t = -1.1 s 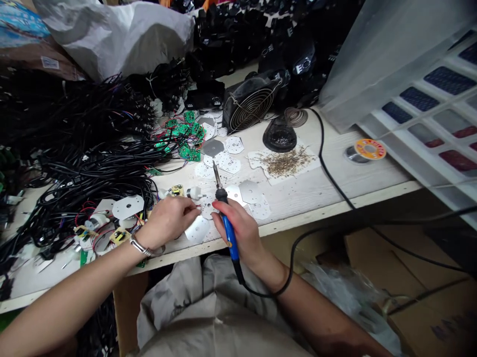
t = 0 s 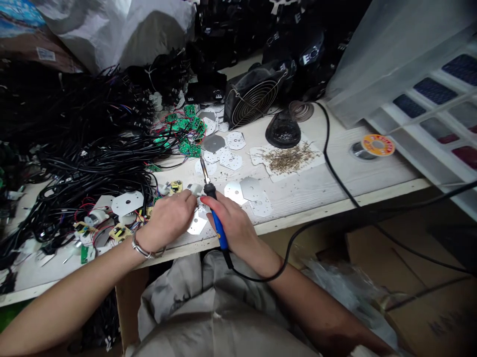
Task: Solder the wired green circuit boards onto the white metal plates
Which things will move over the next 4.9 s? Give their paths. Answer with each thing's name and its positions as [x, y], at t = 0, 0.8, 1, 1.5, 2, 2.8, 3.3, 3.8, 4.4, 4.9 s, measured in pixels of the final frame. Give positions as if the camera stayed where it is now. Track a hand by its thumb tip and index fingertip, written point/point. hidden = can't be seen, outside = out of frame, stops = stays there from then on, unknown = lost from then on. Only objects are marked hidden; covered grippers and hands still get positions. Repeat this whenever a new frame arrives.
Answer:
blue soldering iron: [215, 210] [226, 214] [230, 214] [229, 220] [233, 216] [239, 210] [242, 211] [233, 210] [246, 208] [246, 209]
white metal plate with holes: hidden hidden hidden hidden hidden [203, 181] [207, 190] [207, 190] [204, 185] [197, 180]
left hand: [190, 204]/[188, 207] [195, 224]/[200, 217] [196, 223]/[199, 220] [202, 207]/[201, 199] [165, 179]/[167, 180] [183, 189]/[200, 184] [154, 241]/[164, 225] [177, 182]/[177, 183] [200, 202]/[197, 202] [160, 170]/[149, 172]
right hand: [210, 211]/[197, 198] [216, 212]/[209, 198] [219, 212]/[214, 198] [220, 218]/[212, 205] unknown

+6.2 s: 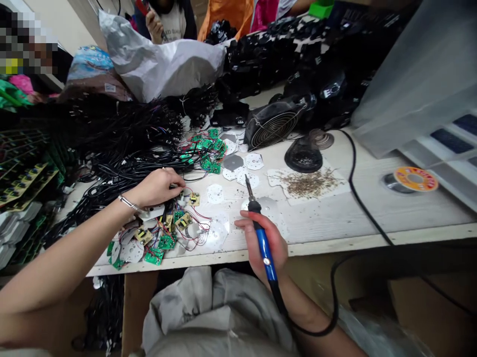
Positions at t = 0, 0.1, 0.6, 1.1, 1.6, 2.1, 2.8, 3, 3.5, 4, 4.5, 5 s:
blue soldering iron: [259, 229] [258, 230] [250, 229] [275, 230] [272, 229] [338, 228] [304, 214] [303, 213] [314, 215] [252, 217] [238, 218] [238, 218]
white metal plate with holes: [215, 193] [215, 193] [215, 193] [223, 195] [214, 198] [207, 201] [210, 195] stops
left hand: [182, 187]/[186, 188] [183, 187]/[189, 180] [186, 188]/[183, 193] [217, 198]/[223, 200] [206, 180]/[202, 182] [195, 189]/[197, 191] [207, 194]/[202, 189] [199, 189]/[198, 190] [187, 188]/[187, 194] [199, 196]/[198, 202] stops
right hand: [248, 225]/[246, 214] [246, 226]/[245, 216] [242, 226]/[239, 213] [262, 225]/[264, 213] [260, 223]/[260, 212] [332, 216]/[319, 207] [291, 206]/[288, 197] [290, 206]/[288, 196] [305, 202]/[298, 197] [245, 203]/[237, 207] [228, 206]/[223, 209] [227, 208]/[222, 208]

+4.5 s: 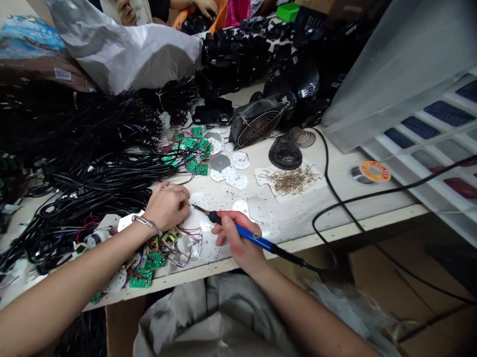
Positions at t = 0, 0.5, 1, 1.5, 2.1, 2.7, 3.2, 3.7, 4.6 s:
blue soldering iron: [233, 225] [232, 225] [233, 226] [214, 222] [228, 226] stops
right hand: [221, 214]/[215, 215] [221, 215]/[214, 214] [220, 218]/[214, 216] [203, 224]/[199, 210] [217, 221]/[213, 213] [216, 218]/[211, 216] [220, 216]/[213, 215] [218, 217]/[212, 215] [217, 221]/[217, 210]

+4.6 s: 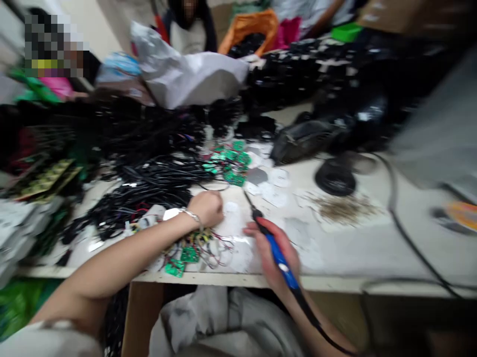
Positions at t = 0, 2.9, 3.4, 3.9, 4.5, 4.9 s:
blue soldering iron: [270, 238] hidden hidden [281, 229] [294, 247] [296, 247]
small white part with wires: hidden hidden hidden [89, 162] [163, 157] [188, 180]
left hand: [219, 211]/[219, 212] [105, 190]/[103, 189] [112, 171]/[110, 171] [58, 132]/[68, 143] [171, 141]/[164, 144] [168, 139]/[168, 146]

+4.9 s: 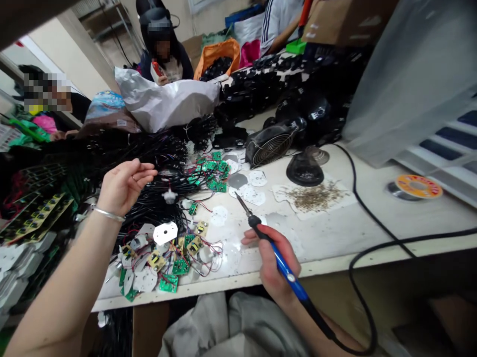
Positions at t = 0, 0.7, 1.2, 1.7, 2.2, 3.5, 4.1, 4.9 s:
blue soldering iron: [269, 242] [271, 242] [269, 243] [250, 243] [245, 239] [250, 236] [255, 238] [258, 239]
small white part with wires: [170, 196] hidden hidden hidden hidden hidden [186, 205] [196, 202]
left hand: [147, 165]/[148, 171] [204, 196]/[195, 200] [207, 207]/[208, 208] [208, 212]/[207, 216] [208, 212]/[207, 216] [205, 206]/[207, 211] [175, 209]/[177, 210] [203, 196]/[197, 199]
right hand: [260, 238]/[258, 228] [264, 239]/[262, 229] [260, 239]/[257, 229] [239, 236]/[235, 230] [233, 232]/[230, 228] [238, 232]/[237, 223] [243, 234]/[242, 224] [246, 235]/[244, 225]

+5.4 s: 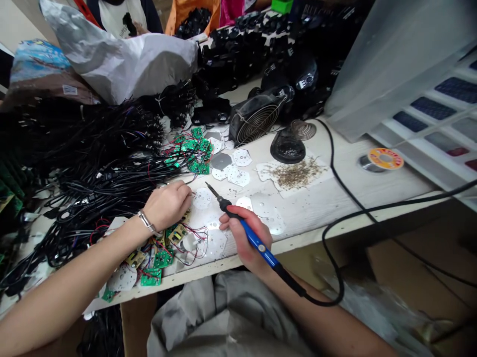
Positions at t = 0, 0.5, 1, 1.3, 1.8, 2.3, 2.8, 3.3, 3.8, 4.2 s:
blue soldering iron: [241, 222] [233, 222] [230, 222] [229, 221] [234, 220] [232, 221] [234, 220] [256, 220] [276, 221] [284, 217]
white metal plate with holes: [201, 198] [201, 198] [201, 198] [201, 198] [201, 198] [201, 198] [201, 198] [197, 209] [191, 218] [191, 218]
left hand: [189, 195]/[187, 197] [191, 195]/[191, 200] [188, 197]/[190, 198] [189, 197]/[190, 198] [189, 197]/[189, 198] [190, 196]/[190, 198] [190, 196]/[190, 198] [182, 209]/[182, 215] unknown
right hand: [229, 219]/[226, 210] [221, 218]/[217, 212] [216, 217]/[212, 211] [215, 216]/[211, 211] [219, 213]/[214, 209] [217, 213]/[213, 208] [222, 211]/[217, 207] [245, 211]/[241, 204] [270, 211]/[265, 203] [277, 208]/[274, 200]

